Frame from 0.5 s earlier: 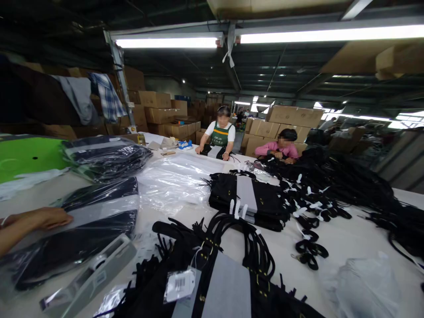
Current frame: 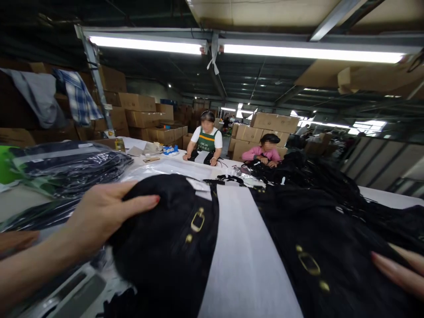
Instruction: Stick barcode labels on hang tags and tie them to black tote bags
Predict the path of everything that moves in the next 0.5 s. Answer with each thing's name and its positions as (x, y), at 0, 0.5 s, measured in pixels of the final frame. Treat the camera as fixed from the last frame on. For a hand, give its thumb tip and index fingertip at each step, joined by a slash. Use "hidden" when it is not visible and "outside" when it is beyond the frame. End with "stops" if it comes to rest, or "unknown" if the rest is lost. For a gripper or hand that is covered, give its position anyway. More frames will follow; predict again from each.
black fringed tote bag with white paper band: (238, 252) (237, 191)
white barcode hang tag with string: (199, 186) (219, 170)
left hand: (169, 187)/(164, 182) (206, 187)/(207, 185)

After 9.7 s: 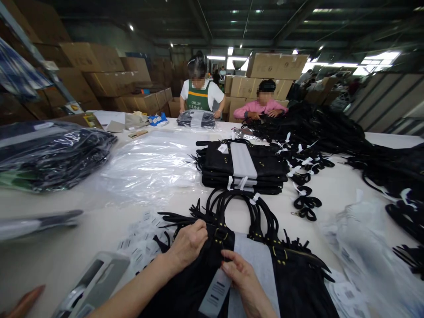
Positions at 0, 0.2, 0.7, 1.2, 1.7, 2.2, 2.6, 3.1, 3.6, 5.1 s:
grey rectangular hang tag: (216, 292) (220, 287) (219, 279) (217, 275) (222, 266) (223, 252) (223, 253) (223, 253) (223, 253) (206, 296)
left hand: (204, 233)/(205, 241) (207, 245)/(209, 252) (219, 249)/(217, 252) (222, 253)/(229, 253) (228, 250)/(233, 251) (221, 243)/(222, 247) (220, 245)/(224, 252) (219, 245)/(222, 255) (218, 246)/(220, 254) (209, 238)/(219, 230)
right hand: (223, 263)/(222, 254) (225, 264)/(223, 251) (228, 257)/(223, 259) (230, 249)/(221, 250) (234, 248)/(231, 239) (233, 238)/(229, 238) (230, 241)/(227, 242) (227, 241)/(225, 246) (225, 244)/(224, 253) (211, 287)/(217, 281)

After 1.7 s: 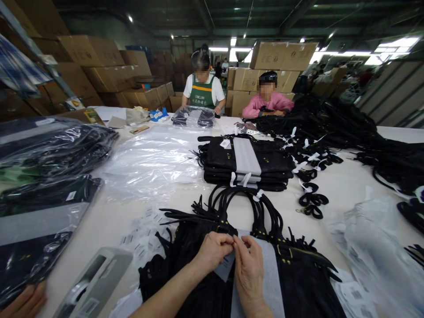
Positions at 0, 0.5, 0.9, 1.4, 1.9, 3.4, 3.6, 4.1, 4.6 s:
grey rectangular hang tag: (225, 266) (225, 251) (226, 253) (226, 253) (225, 252) (208, 297) (210, 302) stops
white barcode hang tag with string: hidden hidden hidden hidden hidden hidden hidden (356, 300) (343, 293)
left hand: (230, 248)/(235, 250) (224, 241)/(225, 245) (222, 243)/(226, 250) (221, 243)/(224, 253) (220, 244)/(222, 252) (211, 235)/(221, 228) (222, 248)/(230, 233) (227, 258)/(235, 240) (228, 260)/(234, 239)
right hand: (237, 247)/(233, 237) (236, 236)/(232, 236) (232, 240)/(230, 240) (230, 240)/(227, 244) (227, 242)/(226, 251) (213, 286)/(219, 279) (204, 292)/(211, 275) (368, 305)/(352, 290) (370, 308)/(345, 287)

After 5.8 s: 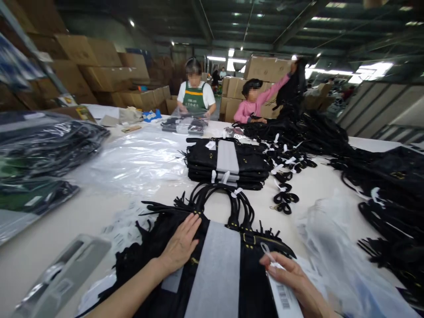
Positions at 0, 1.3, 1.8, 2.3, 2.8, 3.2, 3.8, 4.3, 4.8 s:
white barcode hang tag with string: (284, 296) (226, 274) (215, 276) (206, 275) hidden hidden hidden (195, 266) (195, 246)
left hand: (192, 238)/(200, 221) (198, 242)/(199, 241) (194, 242)/(195, 243) (186, 222)/(191, 220) (192, 216)/(195, 216) (192, 220)/(199, 219) (193, 222)/(200, 222) (191, 220)/(195, 220) (179, 213)/(179, 212)
right hand: (266, 265)/(263, 264) (216, 252)/(214, 249) (211, 263)/(210, 245) (194, 229)/(196, 242) (198, 224)/(200, 239) (198, 221)/(197, 232) (198, 222)/(199, 230) (194, 222)/(196, 224) (191, 235)/(196, 229)

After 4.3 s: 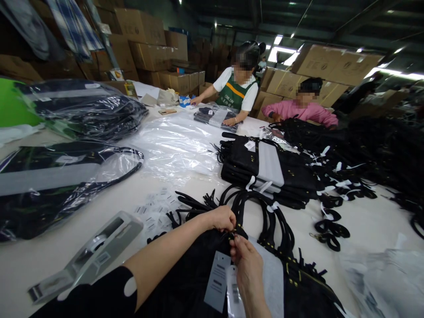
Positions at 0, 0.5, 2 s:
white barcode hang tag with string: (235, 290) (237, 267) (230, 254)
left hand: (230, 230)/(235, 232) (221, 221)/(222, 220) (215, 256)/(214, 250)
right hand: (236, 236)/(234, 236) (231, 250)/(235, 242) (231, 256)/(229, 257)

